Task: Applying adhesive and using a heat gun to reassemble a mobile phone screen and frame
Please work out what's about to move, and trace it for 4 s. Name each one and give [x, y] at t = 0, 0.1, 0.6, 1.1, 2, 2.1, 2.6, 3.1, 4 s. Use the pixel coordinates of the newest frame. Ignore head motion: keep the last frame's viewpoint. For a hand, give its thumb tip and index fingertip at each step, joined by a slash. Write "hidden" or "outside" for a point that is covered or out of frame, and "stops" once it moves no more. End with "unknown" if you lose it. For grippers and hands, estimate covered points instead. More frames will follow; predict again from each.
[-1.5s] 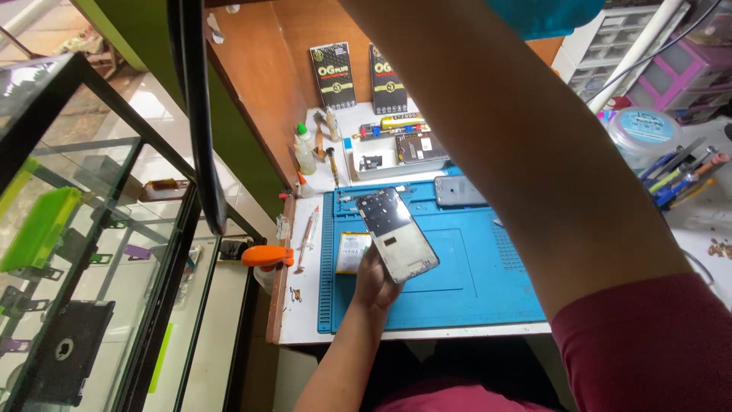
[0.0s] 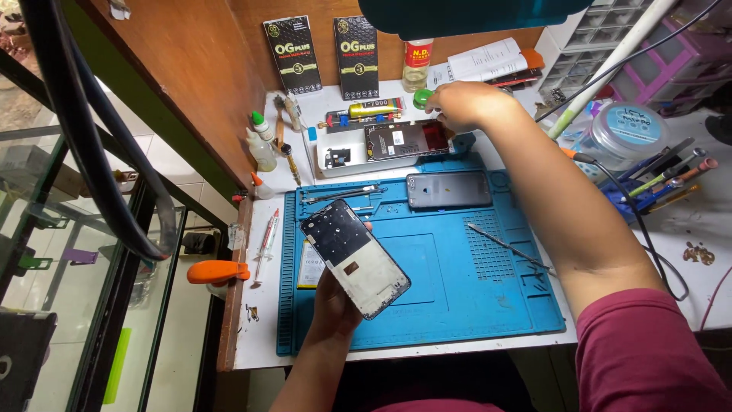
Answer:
black and silver phone frame: [356, 259] [355, 256] [379, 256] [416, 253] [438, 267] stops
left hand: [359, 259]/[351, 225] [358, 262]/[350, 225] [360, 252]/[369, 226] [400, 251]/[403, 236] [416, 195]/[420, 184] [430, 150]/[434, 140] [449, 118]/[456, 116] [451, 124]/[453, 125] [447, 124]/[452, 126]
right hand: [438, 120]/[431, 113] [444, 119]/[437, 116] [487, 105]/[469, 101] [458, 258]/[437, 256] [484, 214]/[475, 211] [476, 172]/[470, 164] [468, 132]/[464, 129] [470, 123]/[468, 119] [462, 119]/[460, 118]

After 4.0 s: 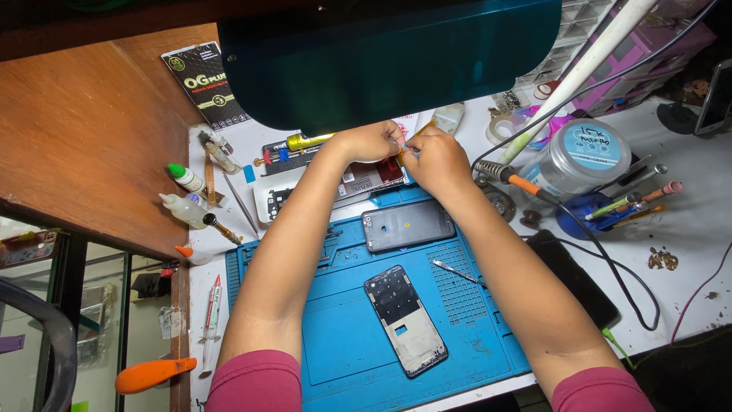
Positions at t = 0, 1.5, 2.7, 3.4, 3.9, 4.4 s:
right hand: [410, 148]/[409, 146] [401, 148]/[411, 151] [405, 148]/[414, 151] [429, 131]/[427, 133] [426, 162]/[424, 150] [423, 148]/[421, 149]

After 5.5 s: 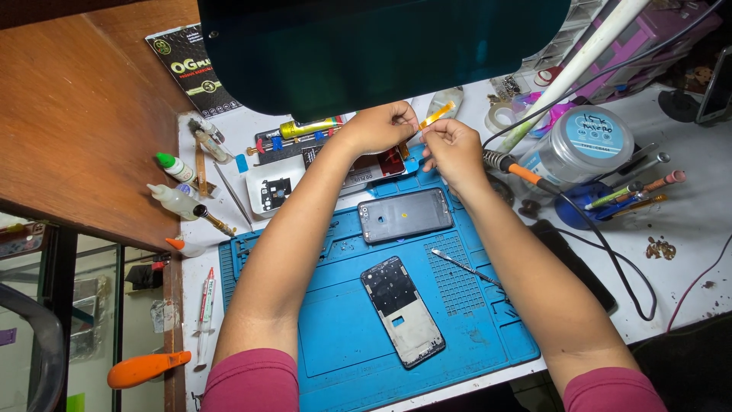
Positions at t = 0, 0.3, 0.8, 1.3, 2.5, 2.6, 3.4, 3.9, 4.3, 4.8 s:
phone screen with orange flex cable and black backing box: [365, 168] [365, 168] [365, 168] [365, 168] [365, 168] [365, 168] [360, 168] [347, 281] [338, 401] [344, 406]
left hand: [410, 129]/[416, 130] [411, 129]/[415, 131] [409, 129]/[416, 133] [412, 136]/[415, 132] [409, 136]/[406, 131] [402, 143]/[394, 132] [369, 190]/[369, 129] [365, 301]/[326, 231] [364, 395]/[303, 361] [351, 371]/[296, 339]
right hand: [425, 134]/[421, 133] [426, 134]/[422, 132] [425, 135]/[422, 131] [424, 123]/[418, 130] [423, 122]/[417, 131] [420, 126]/[415, 137] [404, 151]/[403, 154] [390, 222]/[381, 226] [370, 338]/[363, 324] [353, 329]/[344, 317]

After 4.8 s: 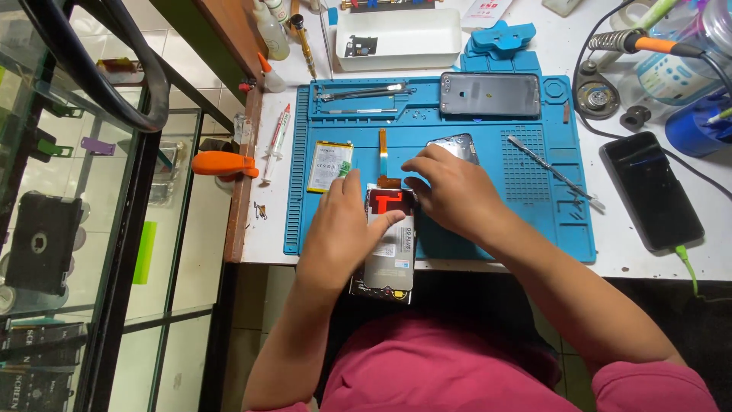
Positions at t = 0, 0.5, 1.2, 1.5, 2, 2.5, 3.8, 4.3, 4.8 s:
left hand: [402, 215]/[357, 176] [375, 151]/[374, 124] [376, 150]/[370, 122] [376, 151]/[370, 121] [377, 151]/[368, 120] [375, 149]/[366, 119] [377, 158]/[367, 123] stops
right hand: [412, 183]/[406, 170] [396, 165]/[388, 157] [389, 162]/[384, 157] [389, 160]/[384, 158] [388, 159]/[381, 160] [388, 166]/[382, 166] [386, 165]/[382, 163] [390, 161]/[385, 160] [391, 160]/[389, 160]

